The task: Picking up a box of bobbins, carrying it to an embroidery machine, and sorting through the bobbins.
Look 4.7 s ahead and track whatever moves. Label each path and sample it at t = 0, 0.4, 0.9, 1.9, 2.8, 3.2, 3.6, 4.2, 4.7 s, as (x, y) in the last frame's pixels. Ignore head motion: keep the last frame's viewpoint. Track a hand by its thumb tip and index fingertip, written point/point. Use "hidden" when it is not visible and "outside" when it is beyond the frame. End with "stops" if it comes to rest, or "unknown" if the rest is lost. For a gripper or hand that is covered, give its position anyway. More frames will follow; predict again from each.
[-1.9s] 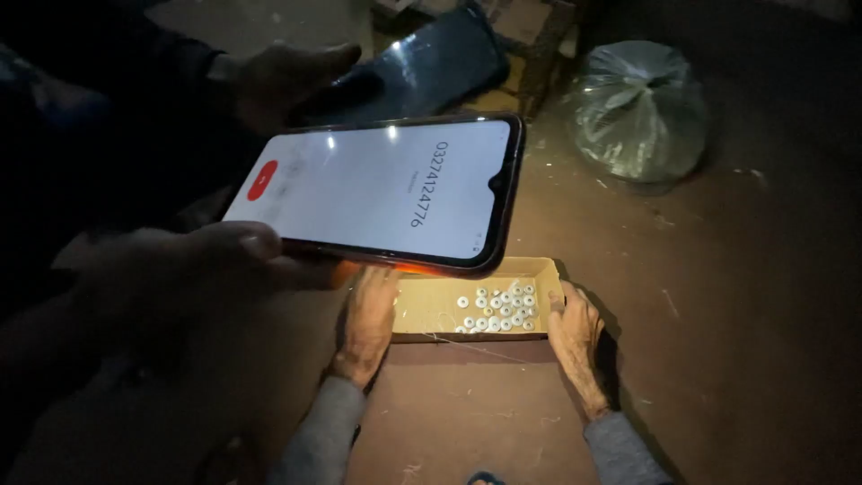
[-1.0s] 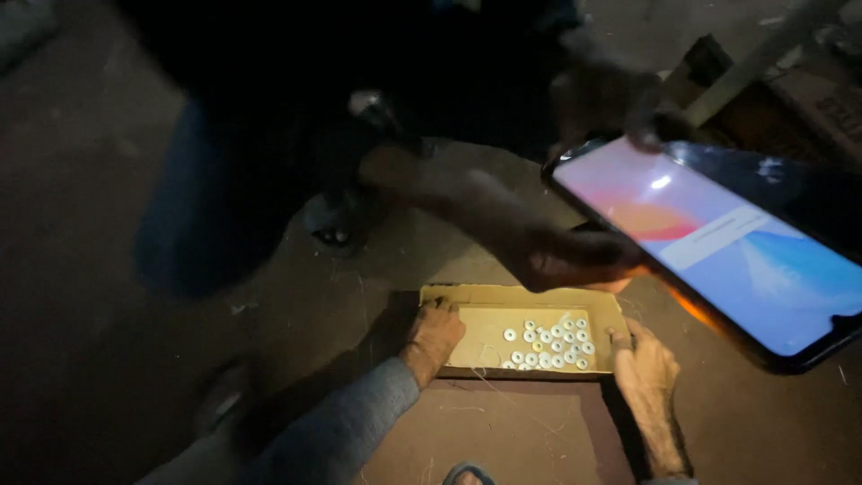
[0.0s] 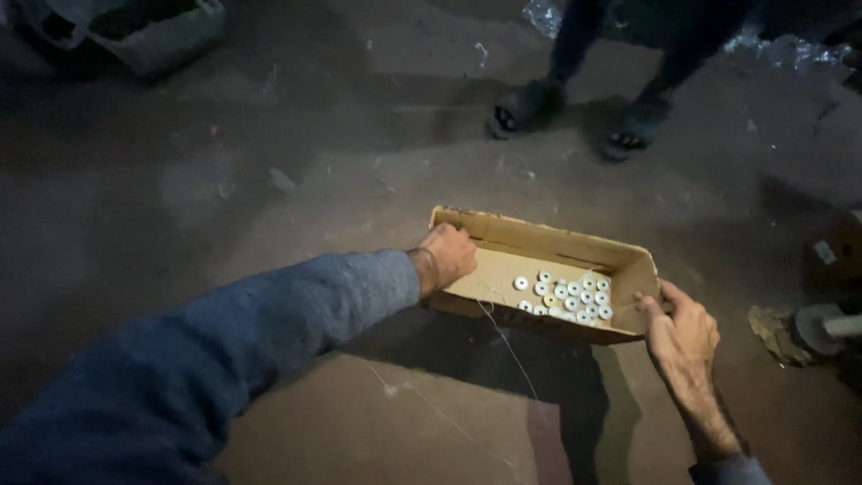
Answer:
open cardboard box: (541, 279) (530, 284) (514, 341) (656, 391) outside outside hidden hidden hidden
left hand: (448, 273)/(450, 265) (447, 281)/(442, 272) (441, 341)/(433, 338) (570, 348)/(554, 351) outside outside outside outside outside
right hand: (644, 297)/(652, 279) (630, 294)/(636, 275) (624, 351)/(624, 330) (853, 457)/(861, 426) unknown

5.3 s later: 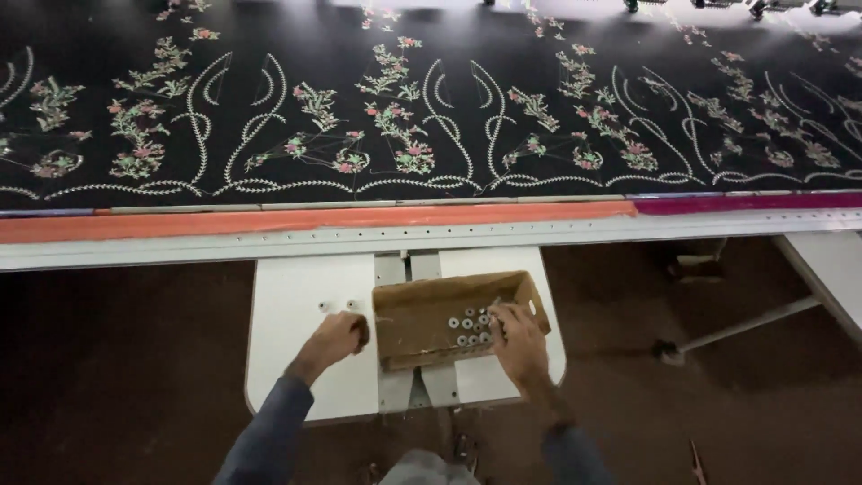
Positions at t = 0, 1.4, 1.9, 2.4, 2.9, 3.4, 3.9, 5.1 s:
open cardboard box: (458, 321) (453, 330) (454, 320) (449, 328) (450, 330) (450, 337) (450, 334) (444, 328)
left hand: (357, 331)/(364, 333) (384, 362)/(368, 319) (376, 349)/(367, 305) (373, 342)/(363, 313) (393, 351)/(369, 331) (383, 362)/(364, 345) (382, 358)/(361, 349) (372, 359)/(353, 331)
right hand: (493, 321)/(490, 311) (554, 328)/(540, 308) (544, 330)/(545, 304) (538, 331)/(539, 311) (539, 329)/(534, 308) (545, 329)/(529, 309) (542, 323)/(519, 310) (539, 332)/(529, 305)

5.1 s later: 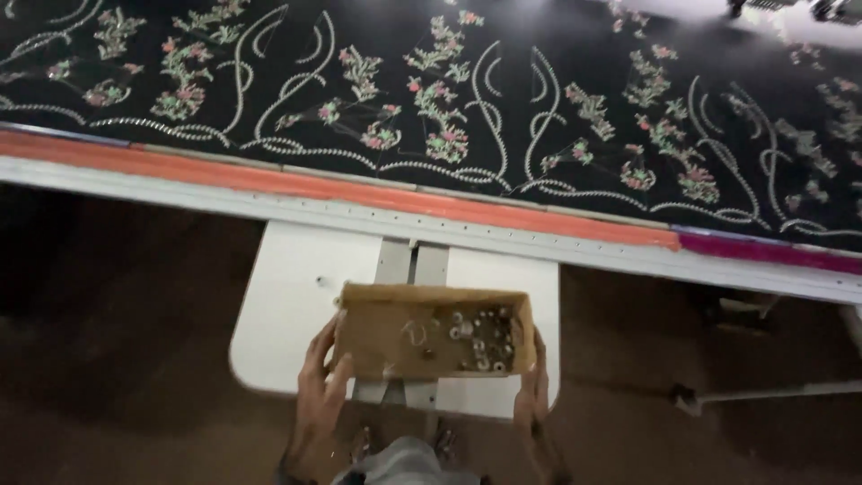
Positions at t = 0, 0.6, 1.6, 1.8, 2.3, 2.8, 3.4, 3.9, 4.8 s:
left hand: (348, 350)/(338, 317) (354, 338)/(340, 314) (448, 280)/(459, 271) (453, 302)/(464, 292) (444, 315)/(451, 312) (433, 334)/(445, 322) (427, 345)/(440, 328) (384, 327)/(395, 310) (343, 345)/(340, 317)
right hand: (532, 359)/(530, 326) (521, 353)/(528, 326) (456, 322)/(445, 317) (460, 309)/(447, 318) (510, 308)/(499, 285) (497, 339)/(469, 319) (495, 343)/(468, 323) (513, 335)/(526, 321) (536, 350)/(531, 317)

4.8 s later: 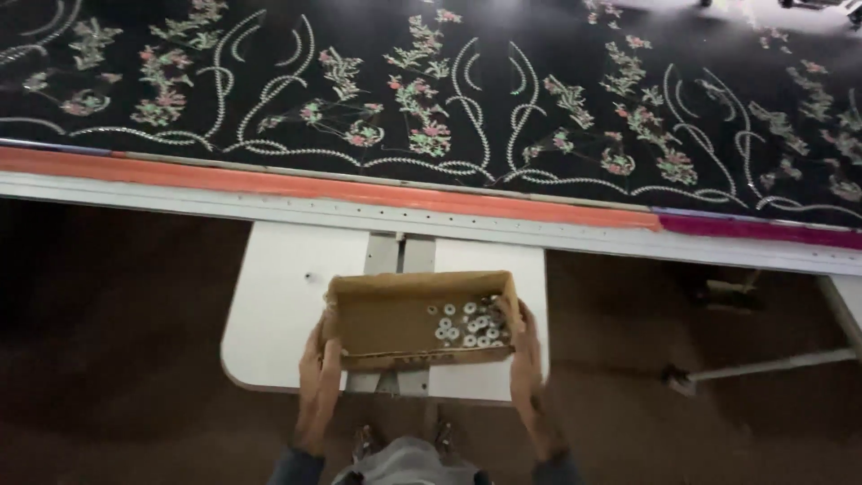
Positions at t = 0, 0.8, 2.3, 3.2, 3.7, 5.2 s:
open cardboard box: (423, 319) (416, 323) (408, 319) (406, 324) stops
left hand: (330, 337)/(327, 310) (326, 347)/(321, 310) (314, 354)/(309, 316) (324, 349)/(317, 314) (318, 345)/(313, 309) (324, 350)/(317, 311)
right hand: (520, 331)/(515, 300) (520, 340)/(518, 303) (501, 344)/(503, 308) (507, 333)/(505, 299) stops

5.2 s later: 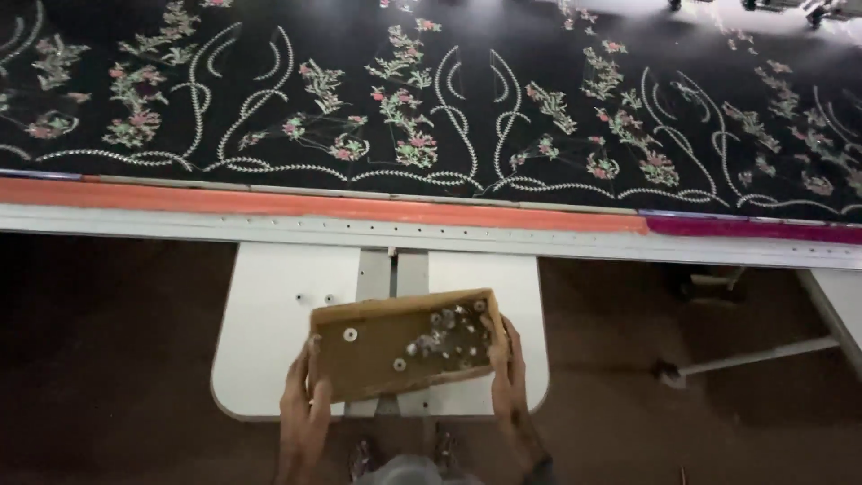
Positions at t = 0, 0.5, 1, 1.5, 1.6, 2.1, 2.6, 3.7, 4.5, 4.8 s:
left hand: (318, 375)/(307, 333) (319, 381)/(304, 337) (328, 372)/(312, 340) (409, 356)/(413, 344) (413, 361)/(418, 348) (396, 347)/(399, 338) (397, 334)/(400, 320) (401, 361)/(411, 338) (314, 327)/(314, 328) (340, 327)/(343, 322)
right hand: (501, 350)/(505, 313) (491, 351)/(501, 321) (491, 348)/(500, 321) (438, 342)/(428, 330) (437, 353)/(427, 342) (438, 347)/(428, 339) (420, 345)/(407, 340) (418, 338)/(409, 330) (382, 348)/(379, 342) (366, 348)/(361, 329)

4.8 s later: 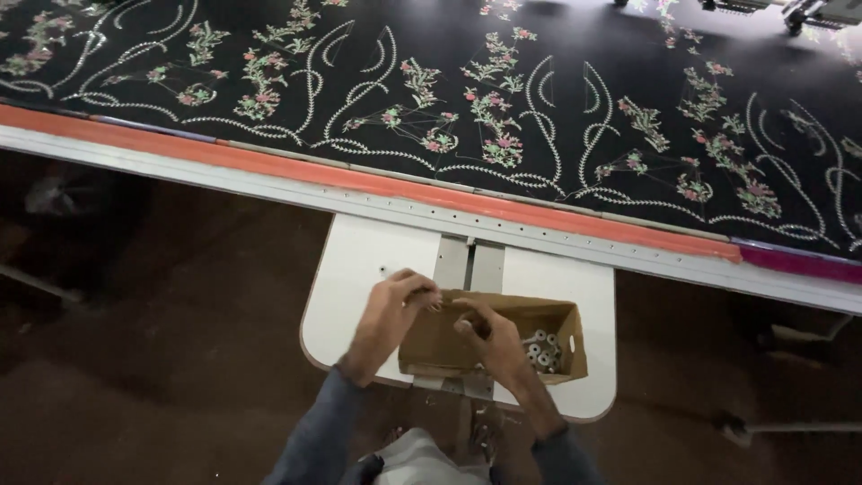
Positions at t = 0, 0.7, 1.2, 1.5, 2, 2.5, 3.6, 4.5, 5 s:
white bobbin with loose thread: hidden (503, 309) (524, 303) (523, 313) (534, 320) hidden (527, 309) (544, 307) (540, 306)
left hand: (437, 298)/(439, 294) (494, 314)/(496, 318) (494, 322)/(507, 322) (498, 335)/(515, 325) (512, 329)/(528, 332) (516, 302)/(535, 301) (498, 298)/(502, 295) (520, 307)/(536, 291) (533, 306)/(537, 301)
right hand: (458, 321)/(453, 304) (498, 310)/(497, 299) (530, 303)/(525, 296) (527, 307)/(523, 306) (531, 314)/(525, 311) (495, 328)/(484, 319) (526, 307)/(519, 304) (551, 303)/(540, 305) (542, 309)/(539, 306)

